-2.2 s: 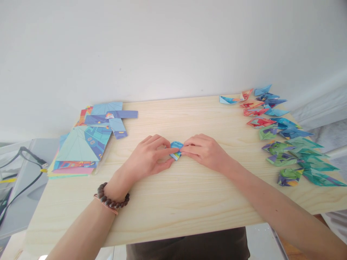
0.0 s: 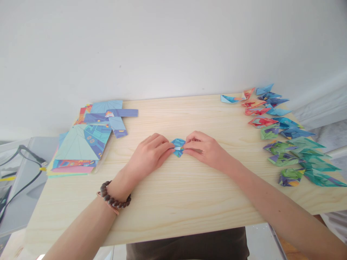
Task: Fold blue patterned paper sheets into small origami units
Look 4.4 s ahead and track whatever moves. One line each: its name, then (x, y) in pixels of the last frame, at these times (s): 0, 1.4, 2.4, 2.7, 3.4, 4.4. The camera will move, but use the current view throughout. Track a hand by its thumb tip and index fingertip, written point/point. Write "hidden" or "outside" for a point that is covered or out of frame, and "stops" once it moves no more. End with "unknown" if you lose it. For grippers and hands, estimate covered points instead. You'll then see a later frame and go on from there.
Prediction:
left hand: (173, 152)/(175, 148) (173, 153)/(176, 151) (174, 145)/(169, 147) (173, 144)/(168, 147) (173, 145)/(168, 147) (172, 145)/(172, 140)
right hand: (186, 151)/(183, 151) (186, 153)/(181, 153) (185, 142)/(189, 147) (184, 141)/(189, 146) (181, 144)/(187, 146) (184, 139)/(188, 139)

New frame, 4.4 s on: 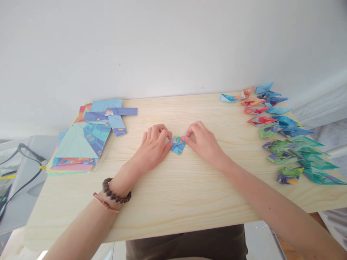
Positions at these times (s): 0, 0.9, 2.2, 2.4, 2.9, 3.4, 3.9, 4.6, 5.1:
left hand: (171, 144)/(171, 138) (172, 144)/(174, 137) (170, 144)/(175, 140) (171, 145)/(175, 140) (171, 148)/(175, 140) (168, 141)/(171, 145) (173, 147)/(170, 144) (166, 150)/(175, 149) (164, 153)/(175, 150)
right hand: (184, 137)/(187, 137) (187, 140)/(179, 141) (186, 142)/(180, 142) (181, 143)/(182, 143) (186, 142)/(179, 142) (183, 146)/(181, 147) (181, 145)/(183, 143) (189, 148)/(178, 150) (189, 151)/(178, 151)

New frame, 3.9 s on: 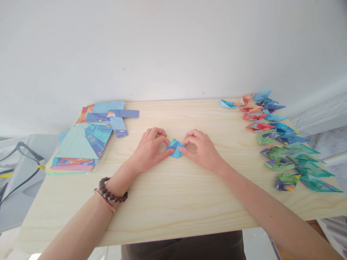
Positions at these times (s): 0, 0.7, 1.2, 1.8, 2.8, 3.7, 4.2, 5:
left hand: (173, 150)/(170, 147) (166, 153)/(175, 153) (165, 156)/(175, 153) (176, 157)/(172, 152) (175, 152)/(169, 153) (172, 152)/(174, 146) (173, 153)/(171, 146) (173, 155)/(171, 158)
right hand: (181, 149)/(183, 147) (189, 151)/(178, 153) (188, 154)/(177, 154) (190, 154)/(181, 154) (185, 147)/(184, 145) (185, 148)/(183, 148) (183, 152)/(184, 153) (182, 151)/(187, 156)

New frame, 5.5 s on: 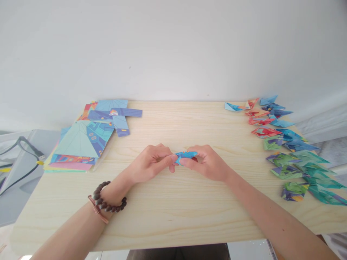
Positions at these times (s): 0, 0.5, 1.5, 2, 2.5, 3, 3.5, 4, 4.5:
small blue patterned folded paper: (183, 157) (179, 160) (178, 163) (180, 162) (175, 155) (177, 153) (180, 153) (174, 153) (176, 155)
left hand: (177, 158)/(174, 172) (175, 159)/(169, 172) (177, 160)/(170, 182) (174, 158)/(158, 178) (175, 158)/(175, 151) (173, 151)/(175, 146) (173, 155)/(177, 151) (175, 155)/(175, 149) (173, 154)/(177, 147)
right hand: (182, 163)/(191, 167) (186, 160)/(188, 171) (187, 159)/(197, 172) (187, 156)/(199, 169) (187, 155)/(186, 159) (185, 157)/(184, 161) (188, 152)/(188, 159) (181, 163)/(184, 160) (185, 157)/(185, 162)

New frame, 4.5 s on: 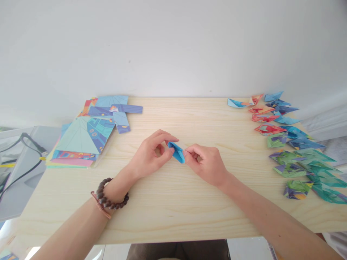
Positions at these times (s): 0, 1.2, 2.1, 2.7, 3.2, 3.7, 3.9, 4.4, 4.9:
left hand: (174, 151)/(179, 143) (172, 157)/(180, 153) (172, 159)/(178, 155) (176, 158)/(173, 152) (175, 159)/(171, 154) (175, 159)/(172, 154) (173, 159)/(172, 155) (178, 162)/(170, 156) (177, 162)/(173, 156)
right hand: (186, 154)/(186, 159) (187, 155)/(180, 156) (187, 158)/(181, 157) (183, 156)/(178, 151) stops

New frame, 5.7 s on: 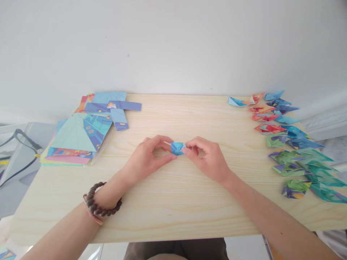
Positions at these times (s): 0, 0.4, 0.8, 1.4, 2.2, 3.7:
small blue patterned folded paper: (177, 148) (180, 158) (180, 161) (179, 164) (174, 150) (175, 158)
left hand: (175, 156)/(174, 145) (176, 160)/(176, 160) (175, 161)/(171, 170) (177, 169)/(172, 172) (176, 157)/(171, 162) (175, 154)/(171, 165)
right hand: (184, 151)/(185, 152) (184, 157)/(185, 160) (184, 158)/(185, 163) (182, 157)/(183, 163) (181, 154)/(192, 163) (182, 162)/(195, 167)

